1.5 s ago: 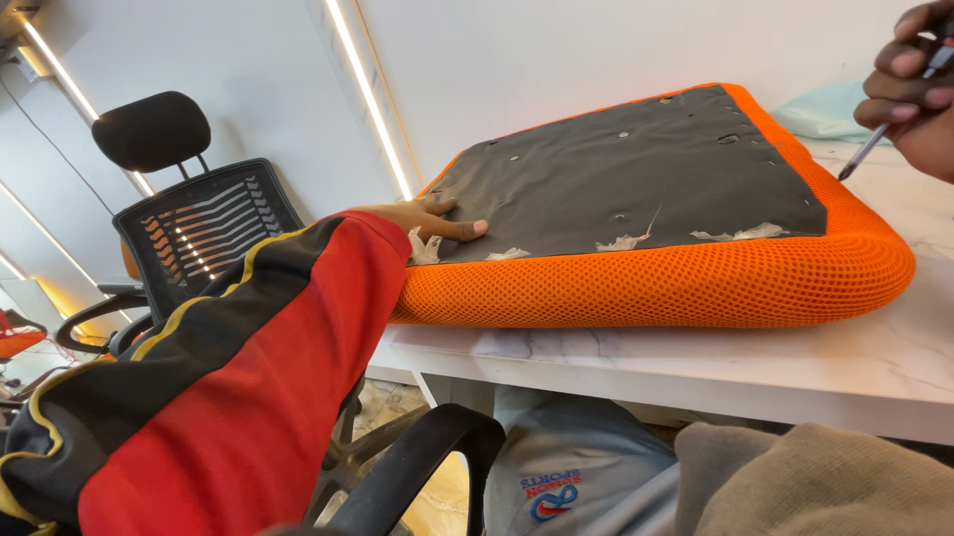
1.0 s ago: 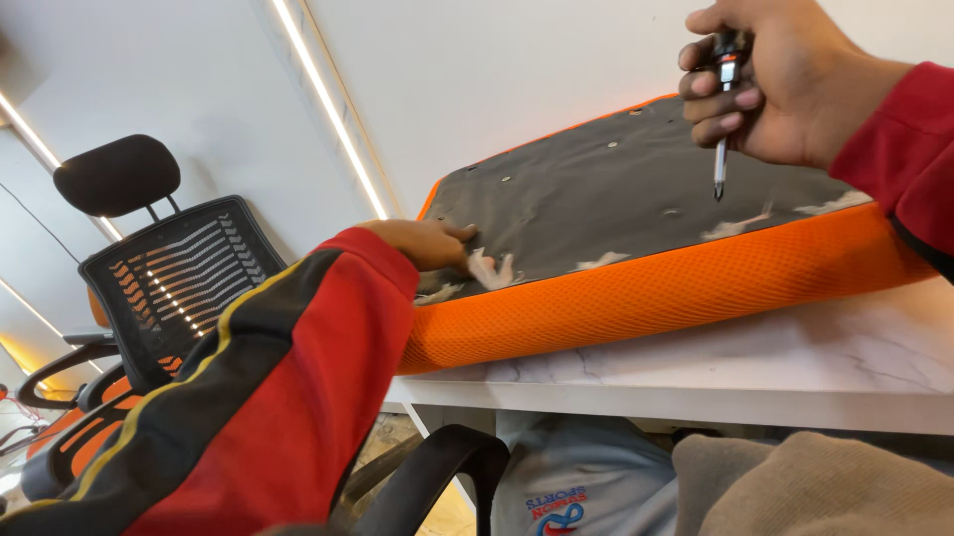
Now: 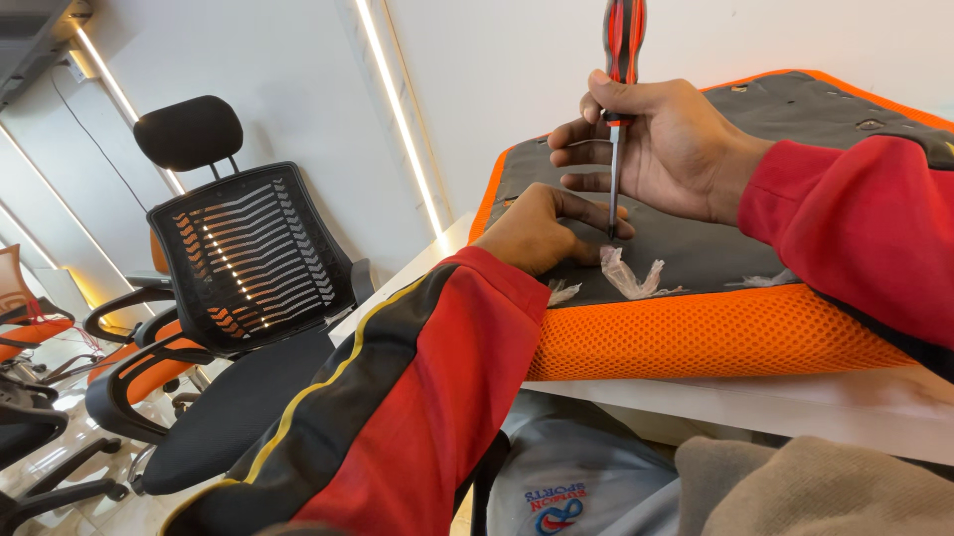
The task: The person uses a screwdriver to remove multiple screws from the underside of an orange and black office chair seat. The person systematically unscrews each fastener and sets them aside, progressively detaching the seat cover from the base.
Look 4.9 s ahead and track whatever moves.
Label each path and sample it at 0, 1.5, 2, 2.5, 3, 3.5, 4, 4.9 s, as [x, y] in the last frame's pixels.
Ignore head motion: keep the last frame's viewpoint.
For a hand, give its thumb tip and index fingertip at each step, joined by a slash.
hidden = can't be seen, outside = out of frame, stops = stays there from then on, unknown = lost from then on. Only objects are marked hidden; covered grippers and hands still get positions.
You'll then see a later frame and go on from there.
red and black screwdriver: [619, 107] [619, 118] [603, 121] [596, 121] [597, 123] [600, 121] [601, 125] [609, 124]
left hand: [605, 261]/[625, 234] [608, 245]/[612, 233] [599, 251]/[611, 242] [605, 250]/[615, 240] [602, 254]/[612, 241] [597, 193]/[623, 176] [603, 202]/[628, 197] [615, 203]/[633, 202]
right hand: [597, 70]/[599, 120] [596, 91]/[576, 142] [574, 122]/[570, 155] [571, 137]/[570, 138] [583, 134]/[587, 127] [592, 132]/[595, 127] [596, 134]/[589, 123] [548, 95]/[582, 84]

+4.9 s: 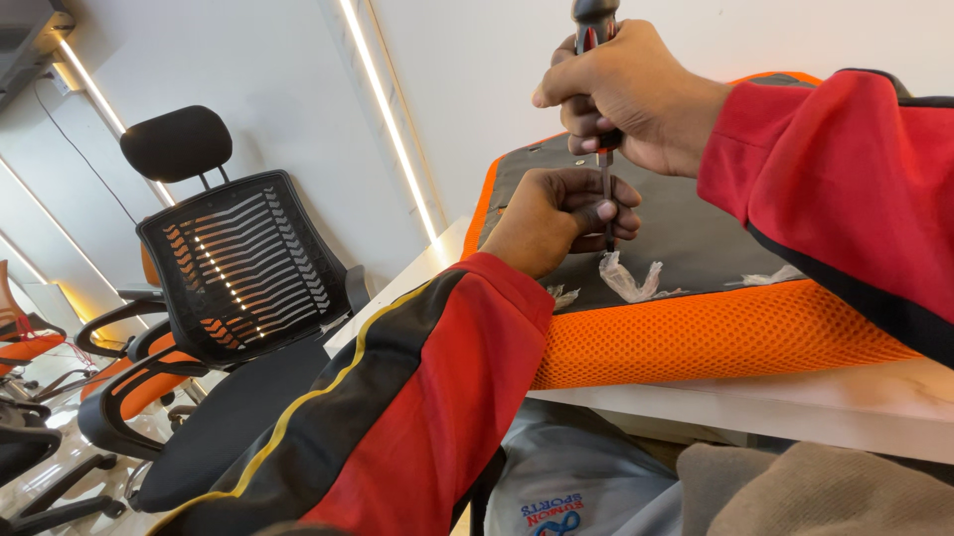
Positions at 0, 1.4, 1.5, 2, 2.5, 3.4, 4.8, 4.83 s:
left hand: [612, 204]/[630, 202] [613, 205]/[639, 206] [614, 204]/[639, 204] [616, 204]/[636, 200] [625, 201]/[641, 205] [620, 249]/[630, 244] [596, 247]/[627, 220] [593, 245]/[625, 219]
right hand: [539, 97]/[573, 85] [539, 49]/[598, 61] [541, 45]/[592, 59] [520, 18]/[590, 54] [542, 43]/[599, 54] [541, 52]/[582, 70] [598, 167]/[583, 161] [597, 170]/[586, 162]

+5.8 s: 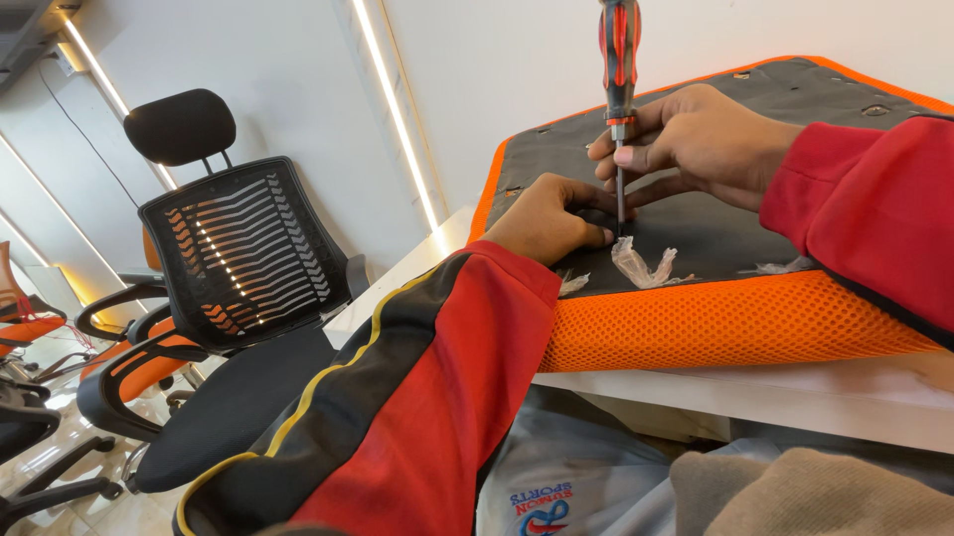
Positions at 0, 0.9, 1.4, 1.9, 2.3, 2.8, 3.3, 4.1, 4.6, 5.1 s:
red and black screwdriver: [619, 104] [597, 116] [590, 103] [599, 99] [612, 98] [596, 99] [603, 94] stops
right hand: [616, 151]/[601, 154] [600, 173]/[590, 168] [599, 147]/[584, 133] [606, 143]/[589, 147] [603, 155]/[597, 142] [604, 152]/[595, 125] [605, 153]/[596, 125] [611, 140]/[605, 99] [611, 142]/[607, 118] [603, 154]/[600, 133]

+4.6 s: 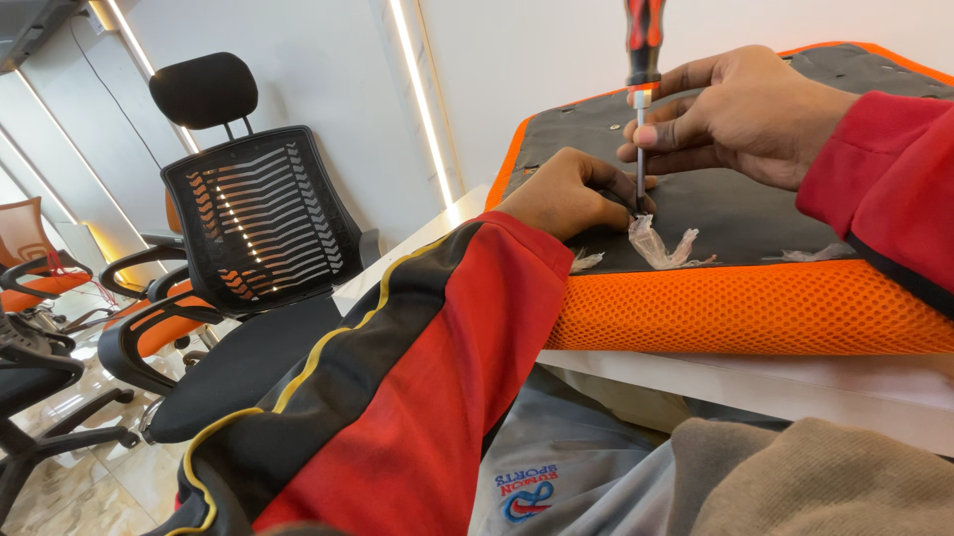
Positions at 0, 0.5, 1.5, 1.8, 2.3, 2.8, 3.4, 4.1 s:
right hand: [647, 122]/[644, 97] [638, 135]/[636, 113] [631, 131]/[630, 116] [645, 121]/[624, 105] [640, 116]/[627, 102] [633, 131]/[634, 113] [639, 124]/[638, 100] [625, 126]/[616, 118]

